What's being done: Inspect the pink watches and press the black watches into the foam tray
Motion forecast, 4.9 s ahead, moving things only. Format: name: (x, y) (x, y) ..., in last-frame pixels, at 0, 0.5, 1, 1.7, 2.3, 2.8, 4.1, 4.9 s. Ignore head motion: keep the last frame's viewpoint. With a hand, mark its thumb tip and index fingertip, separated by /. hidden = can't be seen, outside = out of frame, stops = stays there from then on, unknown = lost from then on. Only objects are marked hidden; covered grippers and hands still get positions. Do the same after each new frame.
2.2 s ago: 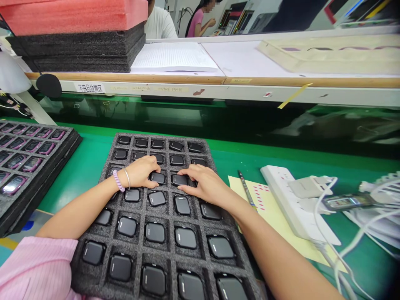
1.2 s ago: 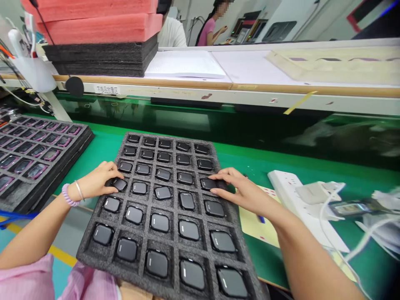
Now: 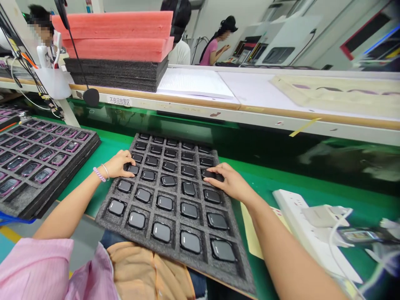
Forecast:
left hand: (133, 177)/(133, 168) (134, 175)/(134, 167) (134, 176)/(134, 167) (147, 182)/(148, 172) (148, 182)/(152, 174) (148, 182)/(152, 174) (148, 182)/(152, 174) (182, 192)/(196, 189)
right hand: (205, 178)/(205, 174) (205, 177)/(206, 173) (205, 177)/(206, 173) (170, 186)/(166, 177) (170, 188)/(169, 179) (170, 187)/(170, 180) (169, 188)/(169, 179) (213, 200)/(209, 192)

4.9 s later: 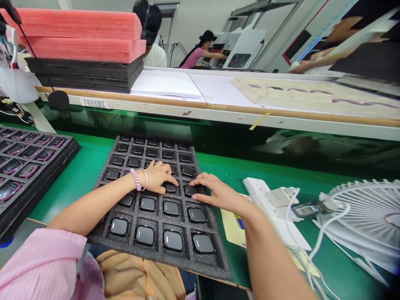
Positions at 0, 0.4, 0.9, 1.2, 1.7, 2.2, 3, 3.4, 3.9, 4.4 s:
left hand: (163, 191)/(176, 187) (173, 195)/(171, 181) (171, 194)/(171, 181) (172, 194)/(171, 182) (172, 194)/(171, 182) (171, 194)/(170, 182) (171, 194)/(170, 182) (172, 194)/(170, 182) (170, 193)/(168, 179) (107, 200)/(109, 187)
right hand: (191, 195)/(188, 188) (192, 194)/(191, 186) (191, 193)/(190, 186) (190, 193)/(191, 187) (191, 193)/(191, 187) (190, 193)/(190, 187) (190, 193)/(190, 187) (190, 193)/(190, 187) (189, 196)/(190, 187) (128, 206)/(130, 196)

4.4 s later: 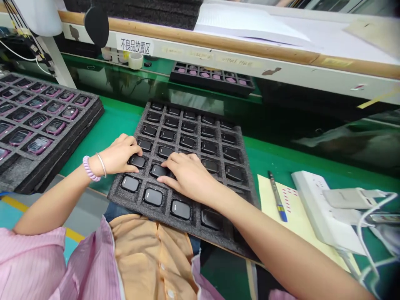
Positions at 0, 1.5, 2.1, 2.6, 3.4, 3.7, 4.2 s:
left hand: (136, 169)/(139, 157) (142, 174)/(139, 161) (141, 176)/(138, 162) (141, 176)/(137, 161) (179, 183)/(181, 169) (179, 189)/(183, 173) (183, 192)/(185, 175)
right hand: (160, 179)/(162, 169) (159, 178)/(159, 169) (158, 176)/(158, 169) (158, 177)/(158, 169) (212, 182)/(209, 177) (211, 192)/(207, 183) (207, 192)/(206, 182)

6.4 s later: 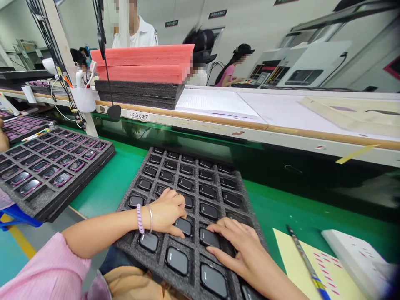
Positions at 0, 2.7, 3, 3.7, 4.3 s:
left hand: (184, 241)/(182, 220) (127, 240)/(130, 221) (125, 236)/(131, 222) (122, 229)/(129, 220) (122, 229)/(129, 220)

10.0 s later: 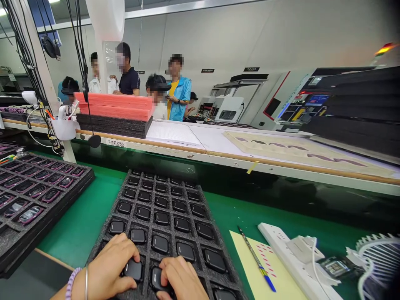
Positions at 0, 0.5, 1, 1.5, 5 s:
left hand: (129, 287)/(135, 265) (132, 285)/(134, 267) (132, 284)/(133, 267) (136, 278)/(139, 255) outside/(195, 281)

